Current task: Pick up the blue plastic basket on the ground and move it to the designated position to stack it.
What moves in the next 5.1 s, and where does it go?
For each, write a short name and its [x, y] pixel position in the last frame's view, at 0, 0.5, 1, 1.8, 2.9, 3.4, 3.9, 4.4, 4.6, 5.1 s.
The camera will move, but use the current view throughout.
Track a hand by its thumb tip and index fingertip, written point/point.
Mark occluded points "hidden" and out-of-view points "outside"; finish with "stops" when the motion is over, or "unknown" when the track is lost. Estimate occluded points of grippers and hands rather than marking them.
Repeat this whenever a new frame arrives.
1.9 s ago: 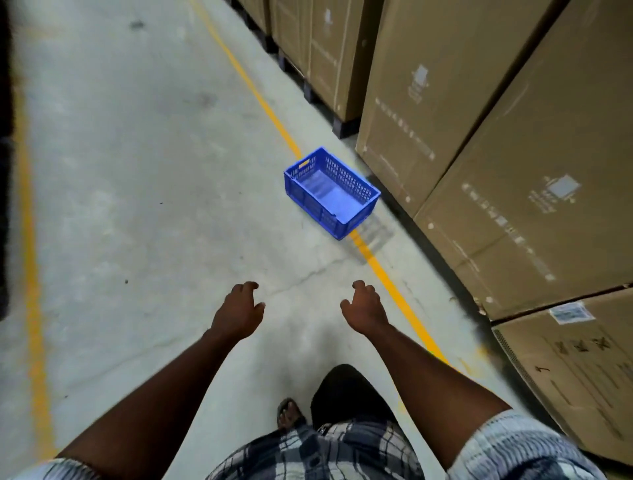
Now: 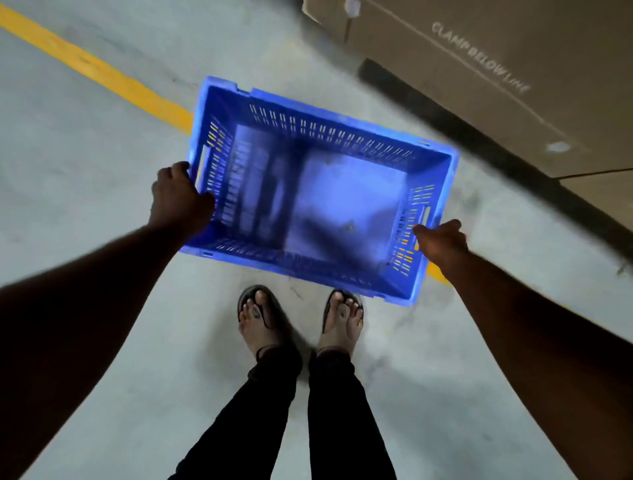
blue plastic basket: [316, 194] [314, 198] [249, 272] hidden hidden hidden hidden hidden hidden hidden
right hand: [416, 227]/[443, 232] [431, 210]/[428, 230] [503, 197]/[480, 239] unknown

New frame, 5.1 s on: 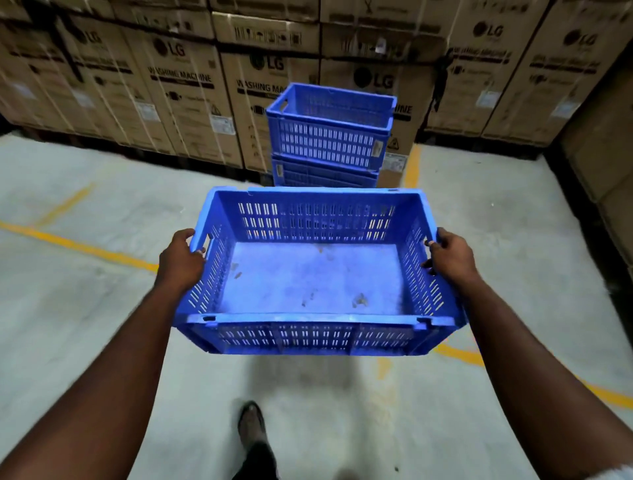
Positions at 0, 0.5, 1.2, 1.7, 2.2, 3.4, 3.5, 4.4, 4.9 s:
blue plastic basket: [319, 271] [279, 166] [321, 73] [332, 55] [335, 62] [336, 55] [334, 55] [343, 56] [334, 55]
left hand: [198, 252]/[194, 234] [190, 133]/[192, 116] [252, 48]/[252, 41] [273, 34]/[272, 29] [285, 43]/[288, 39] [301, 53]/[299, 59] [298, 52]/[296, 59] [310, 53]/[308, 58] [301, 52]/[298, 57]
right hand: [433, 244]/[427, 245] [386, 155]/[394, 147] [407, 58]/[403, 50] [405, 39]/[400, 30] [399, 52]/[398, 42] [383, 64]/[391, 72] [379, 65]/[388, 72] [395, 66]/[399, 71] [381, 60]/[389, 69]

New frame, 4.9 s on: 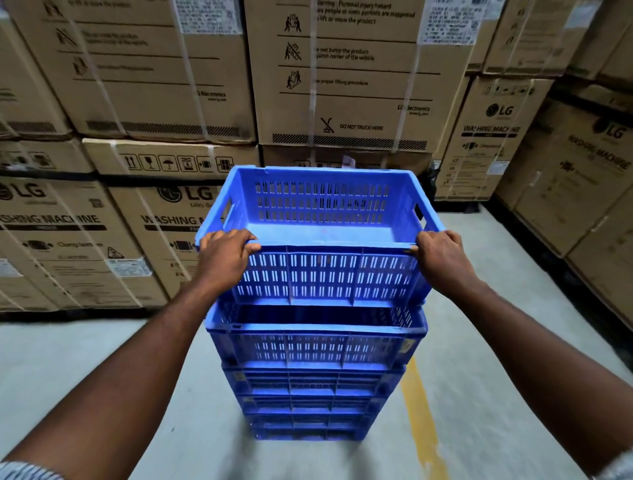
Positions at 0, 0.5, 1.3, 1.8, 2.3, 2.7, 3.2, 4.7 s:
blue plastic basket: [321, 238] [315, 243] [317, 253] [315, 262] [318, 265] [319, 270] [320, 256] [323, 266]
left hand: [258, 239]/[253, 243] [251, 247]/[247, 249] [253, 256]/[247, 258] [244, 267]/[241, 269] [248, 273]/[244, 275] [255, 290]/[241, 280] [245, 283]/[246, 266] [268, 299]/[259, 264]
right hand: [412, 245]/[422, 251] [411, 252]/[420, 258] [416, 256]/[429, 267] [416, 267]/[430, 278] [421, 272]/[432, 281] [417, 290]/[430, 289] [408, 295]/[418, 271] [402, 308]/[416, 267]

